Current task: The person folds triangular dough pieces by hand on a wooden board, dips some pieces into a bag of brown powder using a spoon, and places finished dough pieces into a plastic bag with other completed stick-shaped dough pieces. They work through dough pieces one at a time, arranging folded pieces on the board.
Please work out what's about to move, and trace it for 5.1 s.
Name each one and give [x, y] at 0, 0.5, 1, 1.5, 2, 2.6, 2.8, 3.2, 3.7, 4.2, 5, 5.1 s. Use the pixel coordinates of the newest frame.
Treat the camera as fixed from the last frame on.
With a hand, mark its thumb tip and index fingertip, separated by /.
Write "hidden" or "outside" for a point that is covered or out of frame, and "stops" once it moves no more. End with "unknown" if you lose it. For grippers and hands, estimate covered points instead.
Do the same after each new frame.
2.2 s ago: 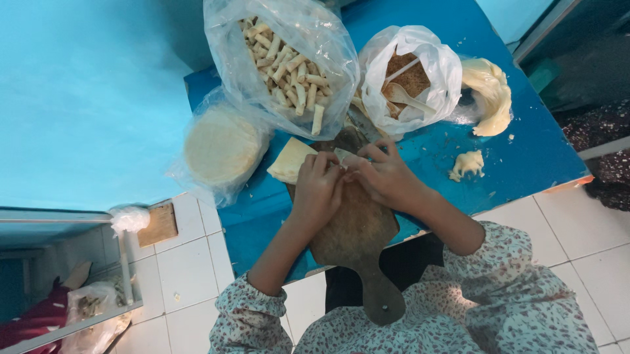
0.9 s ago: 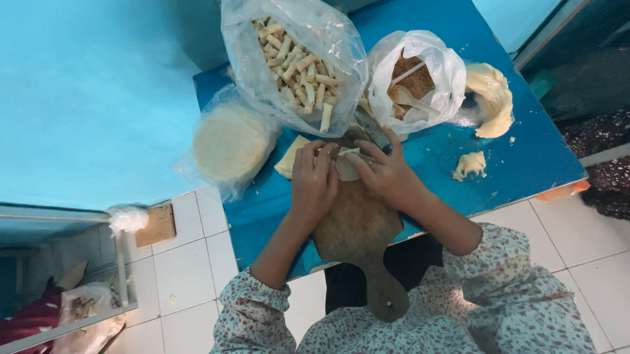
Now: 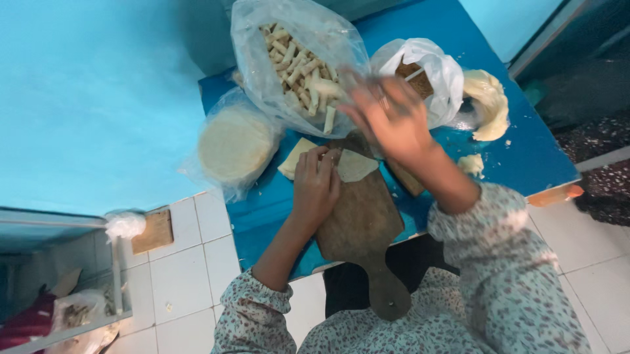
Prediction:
pale plastic spoon: [408, 105] [408, 105] [405, 92] [413, 92] [407, 99] [420, 98] [386, 140] [362, 158] [361, 159] [434, 88] [412, 106] [412, 106]
left hand: [334, 171]/[336, 152] [340, 177]/[342, 159] [338, 180]/[341, 163] [340, 184]/[338, 169] [338, 185]/[330, 168] [331, 185]/[333, 172] [336, 182]/[336, 174] [337, 179]/[336, 173] [339, 182]/[334, 169] [339, 179]/[339, 168] [345, 181]/[346, 162] [345, 181]/[346, 162]
right hand: [356, 112]/[362, 102] [414, 119]/[424, 91] [417, 87]/[419, 66] [435, 79]/[446, 57] [423, 87]/[430, 62] [445, 90]/[460, 60] [400, 129]/[407, 101] [371, 158]/[373, 133] [376, 165]/[374, 149] [448, 90]/[457, 74] [355, 176]/[354, 151] [355, 176]/[353, 152]

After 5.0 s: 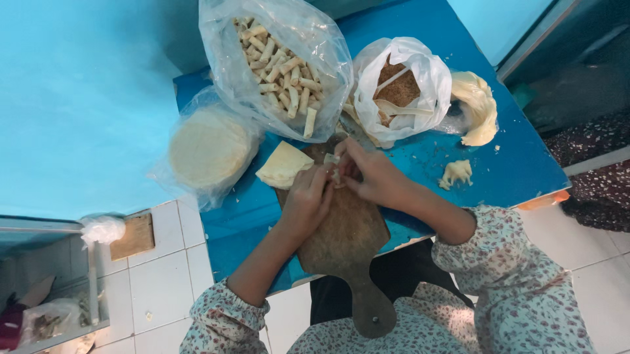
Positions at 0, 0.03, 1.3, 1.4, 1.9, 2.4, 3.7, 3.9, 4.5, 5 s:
left hand: [331, 186]/[332, 166] [331, 186]/[332, 166] [334, 185]/[335, 165] [333, 186]/[334, 166] [331, 185]/[332, 166] [331, 195]/[331, 162] [331, 180]/[328, 155] [328, 175]/[328, 163] [329, 176]/[326, 167] [325, 171]/[322, 161]
right hand: [342, 181]/[340, 155] [341, 181]/[339, 156] [356, 173]/[358, 142] [349, 173]/[351, 144] [349, 183]/[345, 150] [347, 177]/[345, 149] [340, 174]/[335, 153] [341, 171]/[338, 145] [338, 170]/[333, 152] [339, 165]/[334, 147]

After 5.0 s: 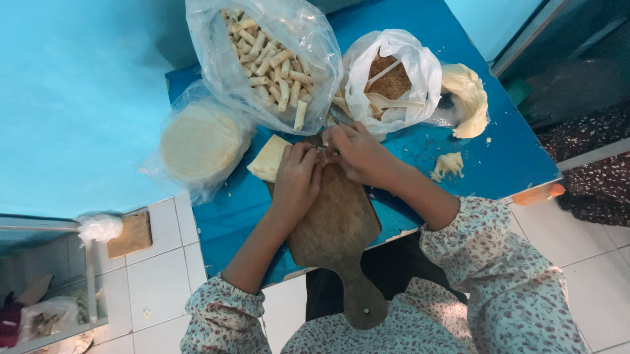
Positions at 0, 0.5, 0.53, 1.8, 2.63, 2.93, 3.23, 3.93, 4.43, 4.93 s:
clear plastic bag of dough sticks: [267, 58] [267, 58] [267, 58] [267, 58] [246, 8] [260, 27] [272, 44] [292, 60] [301, 66] [301, 66]
stack of triangular dough wrappers: [268, 158] [268, 158] [268, 158] [290, 160] [282, 162] [282, 162] [282, 162] [282, 162] [282, 162] [294, 162]
left hand: [319, 166]/[317, 157] [319, 163]/[315, 155] [319, 163]/[316, 156] [280, 151]/[281, 139] [176, 0]/outside unknown
right hand: [333, 160]/[328, 142] [328, 158]/[326, 146] [328, 157]/[326, 145] [327, 168]/[316, 159] outside unknown

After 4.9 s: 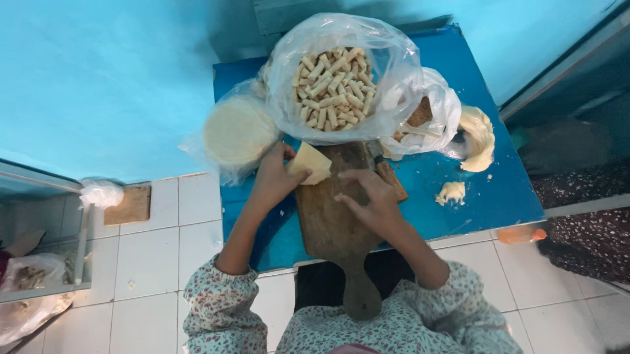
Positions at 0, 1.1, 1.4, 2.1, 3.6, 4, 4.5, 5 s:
stack of triangular dough wrappers: [310, 164] [317, 180] [305, 174] [305, 174] [297, 178] [303, 178] [304, 178] [304, 183]
left hand: [308, 169]/[292, 153] [309, 193]/[303, 164] [289, 162]/[284, 142] [286, 89]/[297, 78] [283, 170]/[282, 175] [292, 184]/[290, 172] [298, 189]/[284, 174] [296, 190]/[275, 162]
right hand: [338, 199]/[343, 175] [324, 199]/[328, 171] [390, 124]/[444, 98] [394, 72]/[392, 52] [299, 184]/[295, 145] [295, 202]/[295, 157] [308, 188]/[308, 141] [318, 172]/[322, 149]

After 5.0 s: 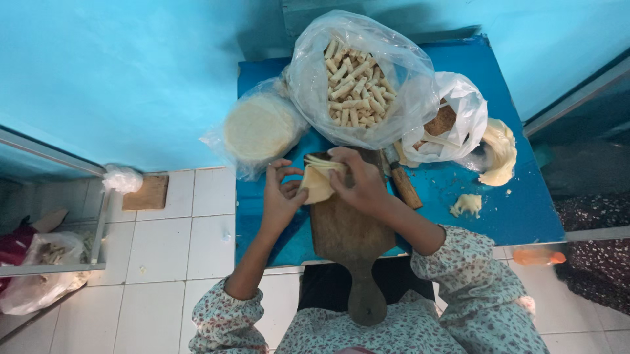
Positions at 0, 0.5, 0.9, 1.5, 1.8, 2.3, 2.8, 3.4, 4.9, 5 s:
stack of triangular dough wrappers: [327, 164] [378, 183] [353, 213] [359, 226] [354, 230] [351, 230] [334, 233] [332, 233] [343, 235] [343, 234]
thin triangular dough wrapper: hidden hidden hidden hidden hidden hidden [398, 182] [363, 183] [368, 187] [368, 187]
left hand: [309, 190]/[290, 161] [315, 183]/[312, 167] [341, 232]/[343, 207] [353, 247]/[353, 219] [345, 242]/[348, 218] [346, 242]/[348, 220] [317, 240]/[326, 222] [315, 240]/[323, 223] [326, 243]/[334, 224] [326, 243]/[334, 224]
right hand: [332, 174]/[338, 151] [381, 186]/[409, 163] [351, 245]/[378, 215] [363, 245]/[383, 218] [368, 234]/[388, 208] [368, 231]/[386, 206] [409, 181]/[430, 171] [375, 202]/[377, 179] [384, 170]/[375, 159] [385, 170]/[376, 159]

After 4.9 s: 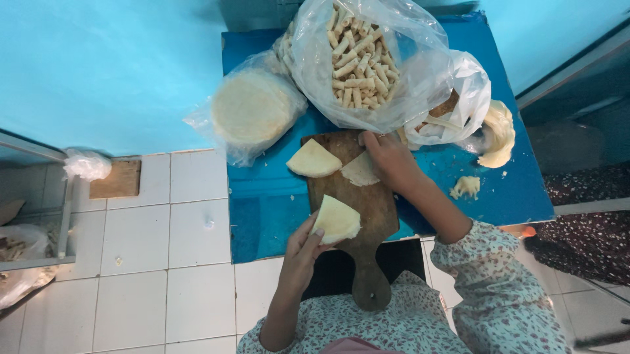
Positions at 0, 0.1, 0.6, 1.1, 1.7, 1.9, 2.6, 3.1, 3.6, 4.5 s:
thin triangular dough wrapper: [360, 170] [360, 170] [360, 170] [360, 170] [365, 168] [359, 166] [394, 147] [360, 155] stops
left hand: [320, 228]/[327, 208] [320, 228]/[327, 208] [320, 229]/[325, 209] [319, 229]/[325, 209] [316, 231]/[322, 210] [318, 231]/[324, 210] [316, 231]/[322, 211] [315, 232]/[321, 210] [319, 229]/[331, 210] [350, 236]/[346, 209]
right hand: [376, 152]/[367, 141] [377, 152]/[369, 140] [378, 157]/[366, 145] [379, 160]/[376, 148] [370, 186]/[381, 163] [363, 183]/[369, 166] [402, 152]/[423, 135] [379, 172]/[380, 159] [368, 173]/[364, 157] [359, 229]/[372, 195]

